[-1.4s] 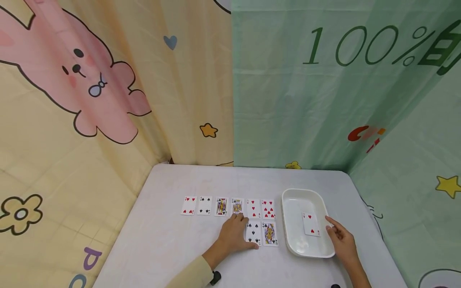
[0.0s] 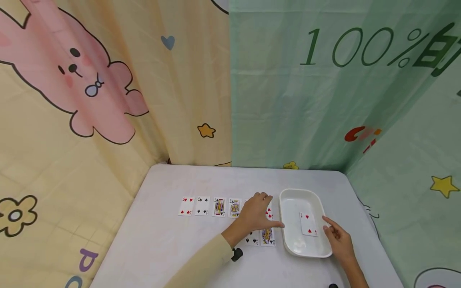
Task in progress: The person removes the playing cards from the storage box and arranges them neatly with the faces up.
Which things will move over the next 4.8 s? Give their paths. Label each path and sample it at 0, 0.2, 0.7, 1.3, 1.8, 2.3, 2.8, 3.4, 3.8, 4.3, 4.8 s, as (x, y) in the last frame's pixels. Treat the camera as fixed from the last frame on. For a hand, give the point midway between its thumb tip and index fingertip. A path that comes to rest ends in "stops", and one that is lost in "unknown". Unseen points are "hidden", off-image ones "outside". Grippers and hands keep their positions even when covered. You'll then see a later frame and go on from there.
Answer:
two of hearts playing card: (308, 224) (308, 224) (308, 224) (308, 224) (309, 224) (310, 222) (308, 223) (297, 216) (286, 213) (267, 214) (245, 220)
left hand: (277, 213) (288, 214) (300, 220) (304, 226) (305, 229) (307, 227) (305, 225) (296, 217) (284, 215) (264, 215) (242, 222)

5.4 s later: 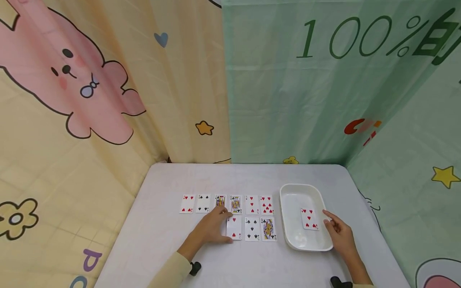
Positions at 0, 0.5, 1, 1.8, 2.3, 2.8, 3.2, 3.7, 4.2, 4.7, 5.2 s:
left hand: (232, 229) (232, 229) (232, 229) (261, 208) (286, 201) (306, 208) (311, 214) (309, 218) (307, 222) (309, 222) (311, 220)

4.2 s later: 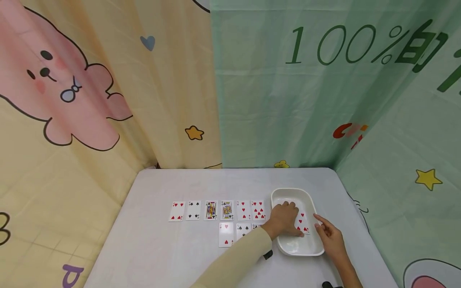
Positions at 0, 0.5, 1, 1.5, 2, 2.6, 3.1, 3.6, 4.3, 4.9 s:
five of hearts playing card: (302, 222) (303, 223) (304, 222) (293, 216) (276, 209) (247, 210) (229, 213) (214, 228) (209, 234) (210, 235)
left hand: (299, 226) (300, 226) (302, 224) (292, 217) (274, 210) (245, 211) (226, 214) (211, 228) (205, 236) (207, 236)

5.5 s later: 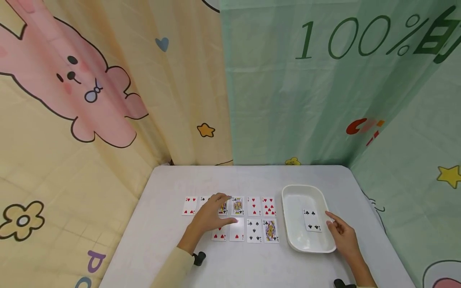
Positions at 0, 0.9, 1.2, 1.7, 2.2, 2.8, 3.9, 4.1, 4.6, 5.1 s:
four of clubs playing card: (312, 221) (312, 221) (312, 221) (312, 221) (312, 221) (313, 221) (284, 199) (266, 195) (231, 198) (212, 207)
left hand: (233, 211) (283, 200) (295, 206) (308, 214) (311, 221) (311, 224) (284, 201) (266, 196) (230, 199) (210, 208)

